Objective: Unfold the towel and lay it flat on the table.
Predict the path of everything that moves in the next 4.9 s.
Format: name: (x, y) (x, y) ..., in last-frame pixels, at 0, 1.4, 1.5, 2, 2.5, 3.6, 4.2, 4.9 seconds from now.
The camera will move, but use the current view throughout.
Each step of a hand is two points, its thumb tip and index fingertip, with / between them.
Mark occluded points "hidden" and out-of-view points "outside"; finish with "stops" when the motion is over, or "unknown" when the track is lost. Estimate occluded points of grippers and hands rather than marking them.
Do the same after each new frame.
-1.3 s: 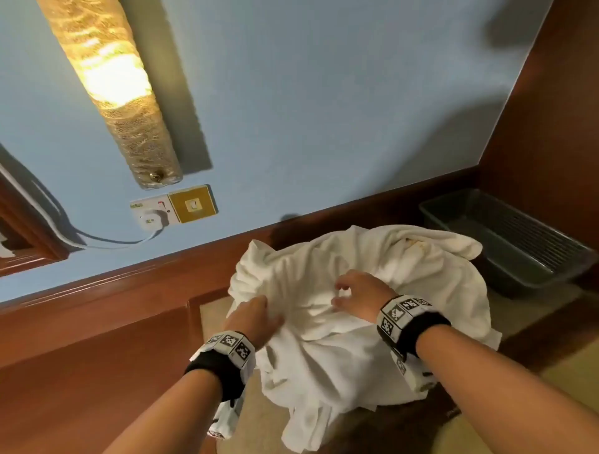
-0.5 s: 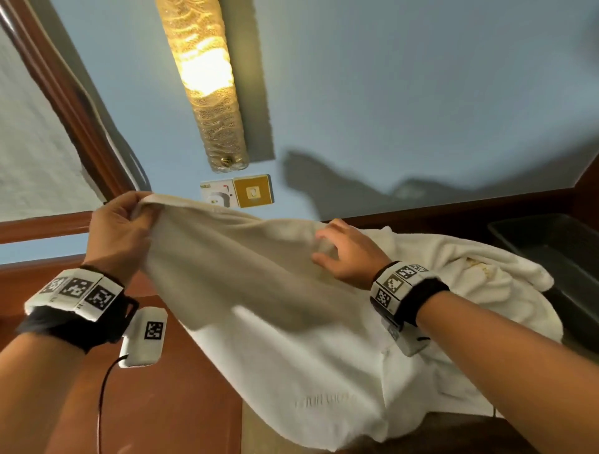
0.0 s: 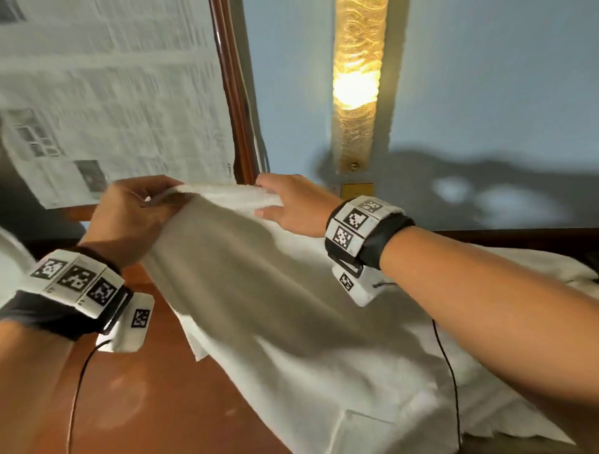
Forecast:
white towel: (295, 323) (265, 343) (256, 351) (234, 336) (85, 393) (100, 434) (217, 391) (220, 446)
left hand: (194, 191)/(195, 192) (164, 191)/(174, 186) (189, 197)/(199, 187) (177, 136)/(193, 134) (29, 206)/(27, 208) outside/(24, 202) (2, 252)/outside (93, 339)/(99, 356)
right hand: (257, 212)/(260, 201) (319, 226)/(312, 214) (267, 247)/(268, 244) (254, 234)/(264, 256) (111, 238)/(103, 245) (98, 397)/(155, 396) (326, 309)/(306, 307) (388, 392)/(426, 419)

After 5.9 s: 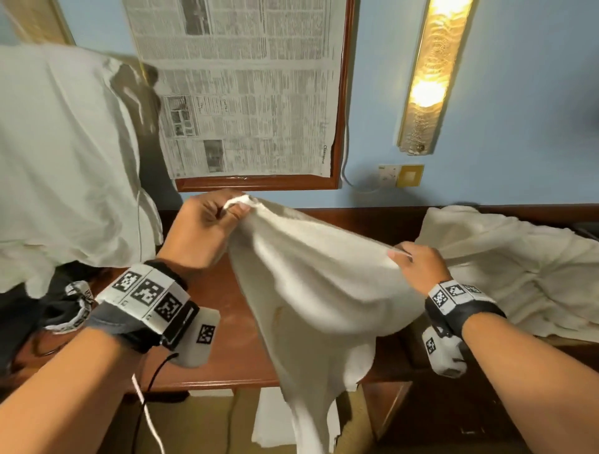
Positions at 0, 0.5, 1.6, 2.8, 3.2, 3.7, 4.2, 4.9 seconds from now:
white towel: (318, 300) (324, 320) (468, 349) (372, 402) (343, 433) (352, 388) (350, 394) (389, 324)
left hand: (247, 201)/(259, 208) (330, 226)/(321, 253) (454, 231)/(467, 259) (364, 245)/(352, 286) (339, 278)/(332, 307) (331, 232)/(321, 273) (330, 250)/(315, 272) (349, 106)/(325, 144)
right hand: (392, 254)/(394, 257) (355, 216)/(370, 233) (472, 268)/(478, 267) (420, 354)/(458, 369) (380, 283)/(365, 289) (427, 357)/(461, 376) (482, 251)/(457, 242) (375, 96)/(370, 82)

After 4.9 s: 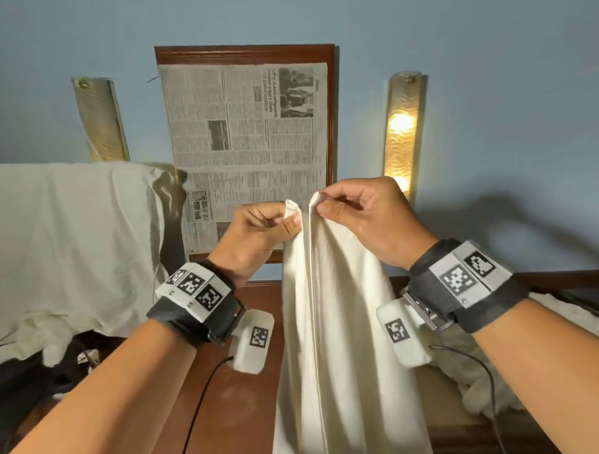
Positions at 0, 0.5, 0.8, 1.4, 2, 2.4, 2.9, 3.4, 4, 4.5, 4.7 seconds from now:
white towel: (337, 346) (334, 360) (326, 391) (343, 393) (328, 403) (332, 411) (290, 401) (280, 404) (266, 422) (291, 397) (309, 384)
left hand: (304, 212)/(297, 231) (329, 234)/(316, 235) (327, 260)/(337, 273) (320, 270)/(326, 271) (251, 268)/(260, 275) (328, 289)/(327, 295) (275, 274)/(274, 285) (226, 269)/(228, 277) (292, 313)/(299, 316) (266, 297)/(271, 305) (286, 297)/(288, 308)
right hand: (317, 208)/(310, 203) (322, 234)/(310, 226) (328, 261)/(331, 260) (343, 332)/(347, 341) (469, 414)/(471, 414) (339, 334)/(334, 331) (303, 352)/(306, 360) outside (291, 324)/(289, 315) (279, 262)/(289, 269) (297, 250)/(290, 255)

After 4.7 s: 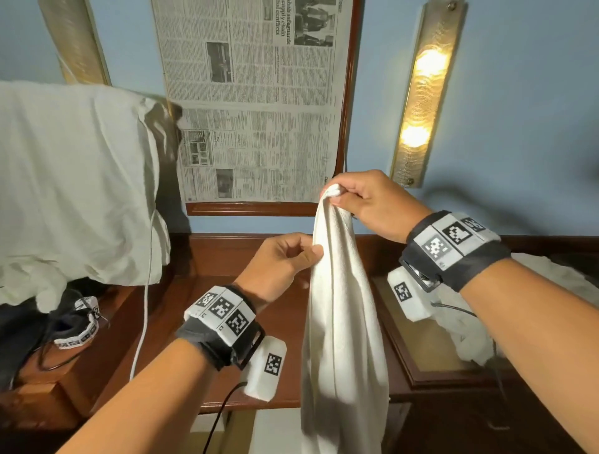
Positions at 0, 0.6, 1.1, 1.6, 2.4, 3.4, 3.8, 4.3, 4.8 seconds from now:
white towel: (344, 337) (339, 339) (323, 357) (321, 347) (379, 289) (406, 284) (403, 286) (376, 299) (334, 332)
left hand: (318, 248)/(319, 259) (319, 245)/(326, 253) (310, 286)/(316, 278) (317, 274)/(317, 272) (350, 259)/(342, 248) (383, 262)/(376, 252) (367, 269)/(367, 262) (320, 262)/(327, 268) (320, 256)/(322, 256)
right hand: (333, 196)/(325, 201) (374, 206)/(370, 200) (330, 211)/(329, 216) (331, 199)/(329, 199) (388, 156)/(386, 155) (410, 158)/(406, 156) (417, 158)/(415, 156) (402, 179)/(401, 177) (339, 263)/(335, 265)

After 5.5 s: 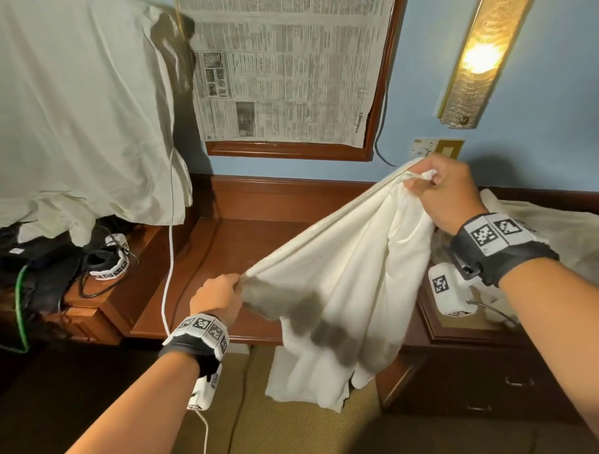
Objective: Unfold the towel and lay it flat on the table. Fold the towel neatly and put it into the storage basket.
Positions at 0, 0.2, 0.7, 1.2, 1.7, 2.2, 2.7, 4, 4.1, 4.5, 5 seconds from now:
white towel: (351, 276) (357, 286) (385, 293) (357, 295) (296, 360) (304, 343) (310, 264) (309, 271) (309, 271) (309, 268) (309, 266)
left hand: (239, 280)/(246, 283) (239, 279)/(244, 274) (286, 326)/(273, 331) (231, 274)/(221, 261) (168, 303)/(169, 300) (145, 294)/(152, 283) (187, 214)/(187, 207) (272, 293)/(263, 276) (272, 285)/(263, 269) (275, 294)/(268, 274) (278, 287)/(270, 268)
right hand: (410, 178)/(409, 174) (428, 187)/(428, 184) (431, 171)/(432, 166) (442, 215)/(444, 211) (460, 323)/(454, 319) (477, 310)/(478, 294) (441, 223)/(446, 210) (356, 292)/(364, 278) (354, 285)/(362, 271) (354, 295)/(362, 281) (353, 285)/(361, 271)

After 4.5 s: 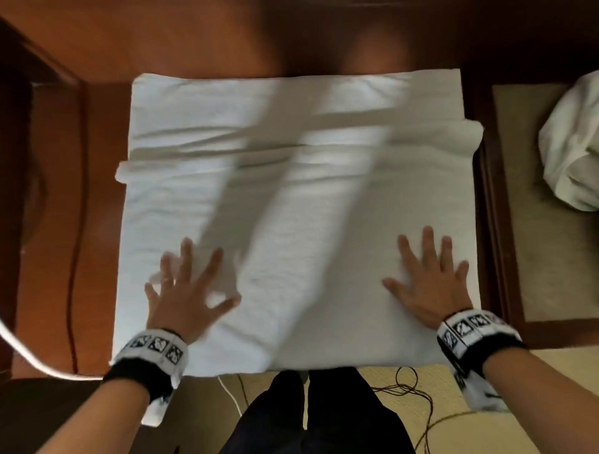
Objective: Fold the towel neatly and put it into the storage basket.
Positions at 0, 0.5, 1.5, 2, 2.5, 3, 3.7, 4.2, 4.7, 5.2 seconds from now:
white towel: (299, 225) (300, 220) (297, 238) (301, 266) (299, 255) (306, 203) (295, 243) (293, 241) (300, 250) (304, 271)
left hand: (239, 299)/(219, 249) (243, 288)/(221, 234) (227, 375)/(208, 316) (161, 387)/(166, 398) (128, 301)/(127, 310) (156, 221)/(160, 194) (258, 324)/(240, 280) (261, 318)/(236, 273) (236, 306)/(216, 260) (213, 250)/(207, 235)
right hand: (386, 280)/(401, 238) (385, 258)/(400, 217) (393, 361)/(397, 313) (455, 378)/(439, 369) (489, 281)/(460, 261) (458, 199)/(450, 182) (311, 324)/(318, 279) (418, 278)/(438, 243) (370, 297)/(382, 250) (407, 246)/(408, 243)

